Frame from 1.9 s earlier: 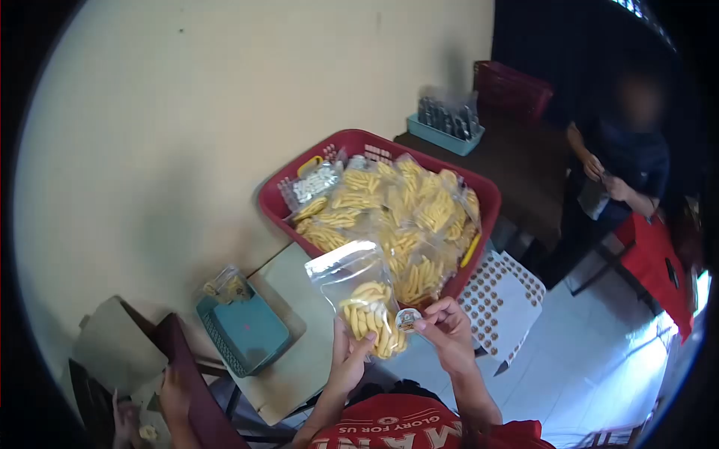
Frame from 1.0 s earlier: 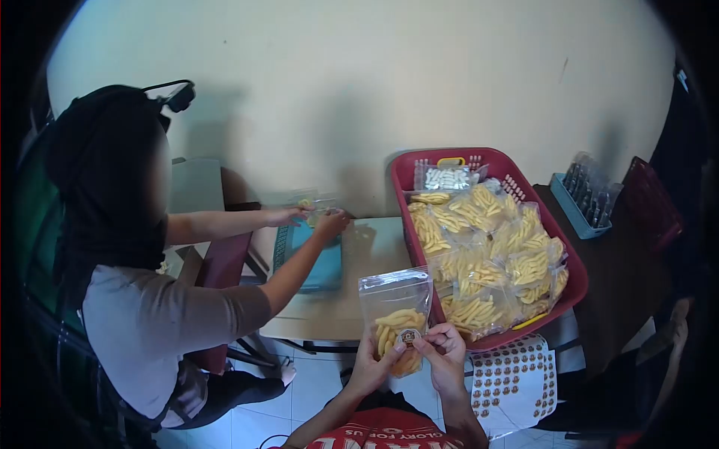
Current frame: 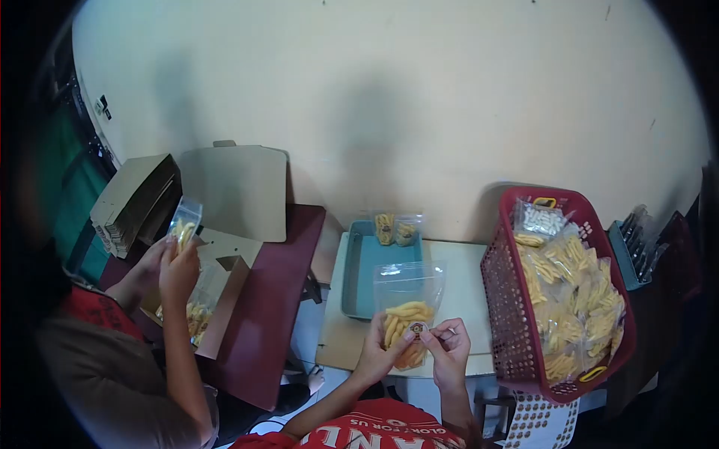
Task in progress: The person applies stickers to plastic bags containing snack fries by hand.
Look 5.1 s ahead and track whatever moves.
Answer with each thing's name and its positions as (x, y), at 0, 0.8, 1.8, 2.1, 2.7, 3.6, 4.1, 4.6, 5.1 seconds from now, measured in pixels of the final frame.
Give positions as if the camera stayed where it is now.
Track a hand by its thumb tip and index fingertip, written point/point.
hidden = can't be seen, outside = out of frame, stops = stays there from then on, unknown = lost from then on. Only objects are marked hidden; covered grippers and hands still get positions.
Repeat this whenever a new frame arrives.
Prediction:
clear zip bag of snack fries: (408, 315) (365, 291) (391, 320) (401, 311) (371, 295) (367, 227) (371, 229) (370, 229) (366, 240)
round logo sticker: (418, 330) (374, 302) (399, 325) (405, 315) (372, 301) (370, 234) (368, 238) (367, 241) (365, 244)
left hand: (410, 332)/(400, 313) (373, 306)/(359, 290) (394, 327)/(385, 322) (402, 319)/(392, 314) (364, 300)/(363, 298) (325, 284)/(313, 260) (319, 287)/(317, 271) (318, 303)/(312, 281) (317, 295)/(313, 282)
right hand: (425, 335)/(439, 329) (382, 306)/(400, 302) (404, 322)/(399, 313) (403, 310)/(399, 307) (373, 300)/(372, 291) (372, 238)/(378, 232) (372, 239)/(378, 235) (374, 237)/(382, 232) (365, 246)/(371, 246)

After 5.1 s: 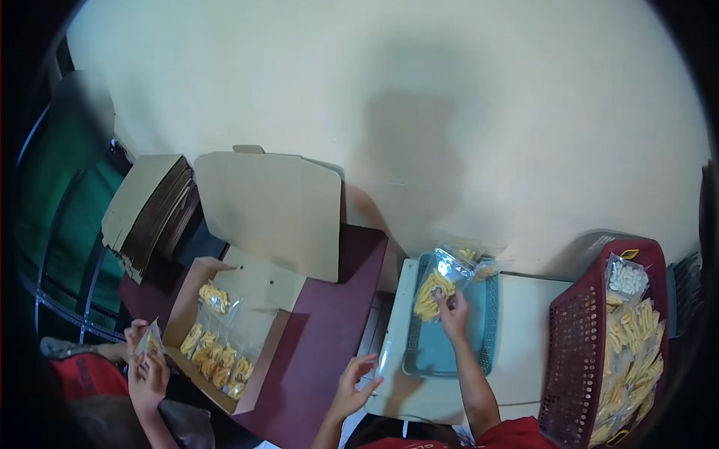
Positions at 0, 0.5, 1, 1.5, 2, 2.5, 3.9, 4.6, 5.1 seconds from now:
clear zip bag of snack fries: (439, 287) (480, 446) hidden hidden outside outside (457, 288) hidden hidden
round logo sticker: (438, 293) (459, 390) (449, 386) (460, 400) (461, 395) (464, 377) (435, 269) (436, 267) hidden
left hand: (382, 378)/(375, 357) (457, 391)/(447, 380) (446, 389)/(437, 388) (454, 400)/(447, 399) (457, 394)/(447, 390) (458, 370)/(446, 372) (391, 330)/(400, 329) (441, 295)/(448, 284) (469, 419)/(459, 406)
right hand: (439, 296)/(444, 294) (464, 387)/(460, 378) (453, 376)/(448, 377) (467, 389)/(458, 391) (468, 385)/(460, 387) (469, 365)/(460, 363) (437, 279)/(448, 271) (467, 329)/(473, 325) (521, 410)/(523, 407)

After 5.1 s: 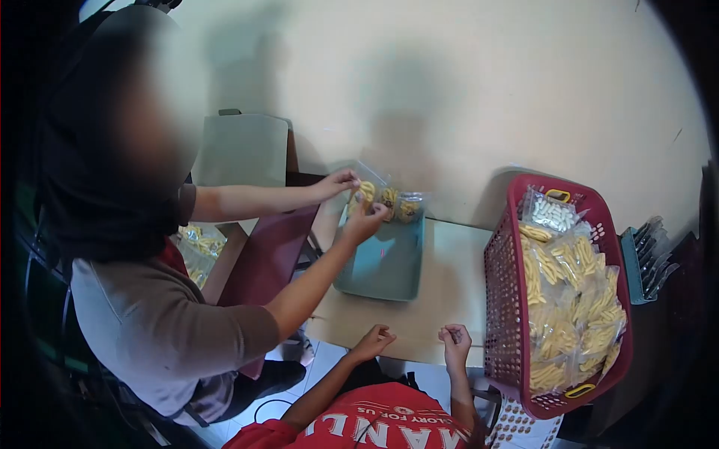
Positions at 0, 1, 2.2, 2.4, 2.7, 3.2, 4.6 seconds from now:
clear zip bag of snack fries: hidden hidden (622, 347) (559, 393) (504, 419) (562, 439) (563, 432)
left hand: (393, 336)/(386, 327) (389, 351)/(386, 348) (505, 398)/(511, 397) (504, 410)/(525, 394) (501, 442)/(505, 420) outside/(561, 435) (558, 444)/(553, 437)
right hand: (445, 330)/(446, 328) (435, 350)/(437, 349) (625, 371)/(634, 354) (546, 443)/(553, 434) outside/(554, 440) outside (530, 425)/(536, 423)

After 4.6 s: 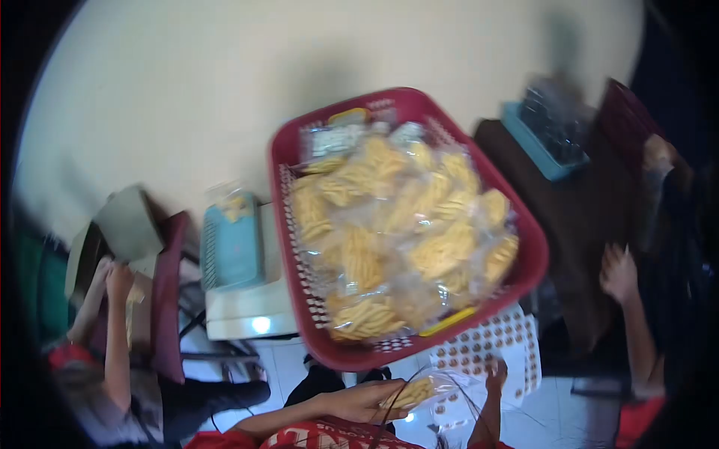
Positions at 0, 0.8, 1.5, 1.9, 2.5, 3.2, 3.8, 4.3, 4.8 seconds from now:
clear zip bag of snack fries: (422, 392) (259, 315) (173, 296) (169, 294) (173, 293) (209, 302) (209, 299) (203, 327) (217, 329)
round logo sticker: hidden hidden (150, 306) (148, 304) (154, 300) (191, 304) (192, 302) (179, 327) (194, 328)
left hand: (409, 412)/(408, 399) (228, 340)/(240, 320) (144, 312)/(148, 297) (141, 308)/(147, 296) (151, 304)/(153, 297) (182, 304)/(192, 301) (186, 302)/(194, 298) (166, 299)/(172, 299) (176, 298)/(183, 300)
right hand: (489, 365)/(498, 360) (502, 368)/(505, 364) (152, 308)/(152, 307) (150, 303)/(151, 301) (154, 301)/(159, 300) (191, 300)/(195, 297) (190, 305)/(194, 298) (170, 297)/(174, 297) (188, 290)/(191, 294)

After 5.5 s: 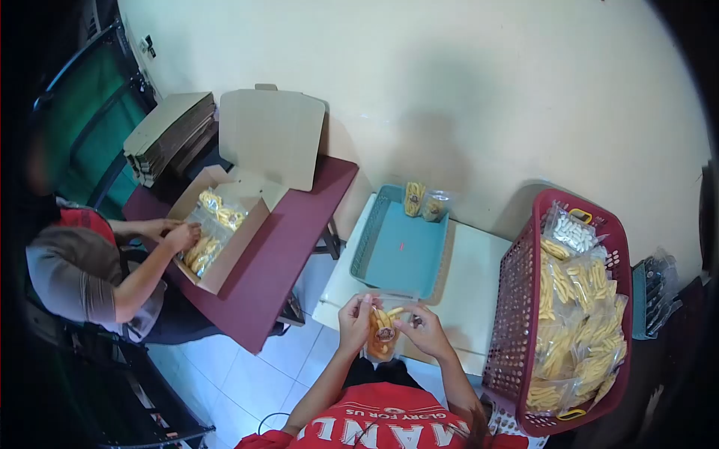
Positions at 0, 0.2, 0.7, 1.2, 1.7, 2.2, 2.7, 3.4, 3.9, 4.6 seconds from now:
clear zip bag of snack fries: (384, 327) (387, 276) (397, 196) stops
round logo sticker: (384, 333) (382, 281) (390, 197) (389, 193) hidden hidden hidden hidden hidden hidden
clear zip bag of snack fries: hidden hidden hidden hidden hidden (555, 400) (568, 422) outside (509, 443) (511, 437)
left hand: (369, 298)/(376, 294) (348, 271)/(339, 250) (300, 248)/(296, 238) (304, 245)/(301, 237) (372, 248)/(374, 237) (472, 366)/(479, 356) (470, 417)/(478, 413) outside outside outside/(518, 443)
right hand: (404, 315)/(402, 310) (398, 272)/(397, 269) (403, 193)/(405, 193) (406, 189)/(413, 182) (468, 246)/(482, 228) (575, 397)/(590, 387) (581, 432)/(587, 425) outside outside (510, 444)/(509, 447)

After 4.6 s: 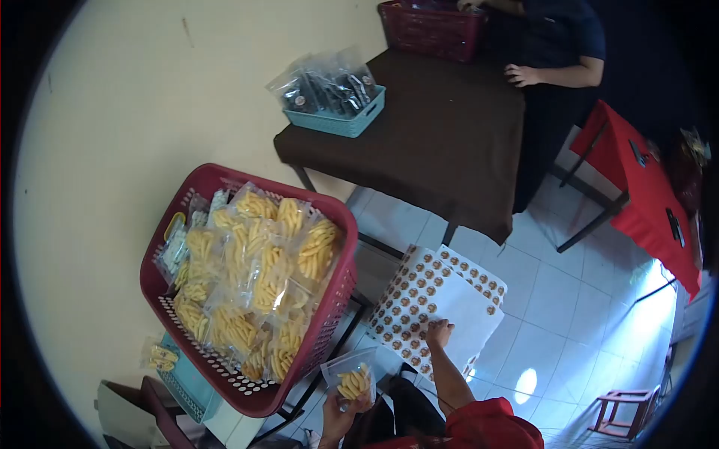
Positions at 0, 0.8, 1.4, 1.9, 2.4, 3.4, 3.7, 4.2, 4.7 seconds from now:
clear zip bag of snack fries: (352, 379) (348, 389) (362, 381) (317, 410) (212, 437) (176, 419) (176, 421) (161, 411) (165, 407)
round logo sticker: hidden hidden (430, 337) outside outside (171, 425) (169, 428) (154, 416) (159, 412)
left hand: (363, 397)/(351, 384) (358, 403)/(347, 391) (367, 401)/(358, 385) (314, 445)/(300, 420) outside/(201, 441) (170, 429)/(171, 424) (169, 431)/(172, 427) (153, 420)/(157, 419) (160, 416)/(164, 415)
right hand: (432, 324)/(439, 323) (431, 325)/(436, 321) (431, 338)/(435, 333) outside outside (164, 420)/(166, 417) (162, 425)/(164, 421) (154, 416)/(153, 409) (157, 410)/(159, 410)

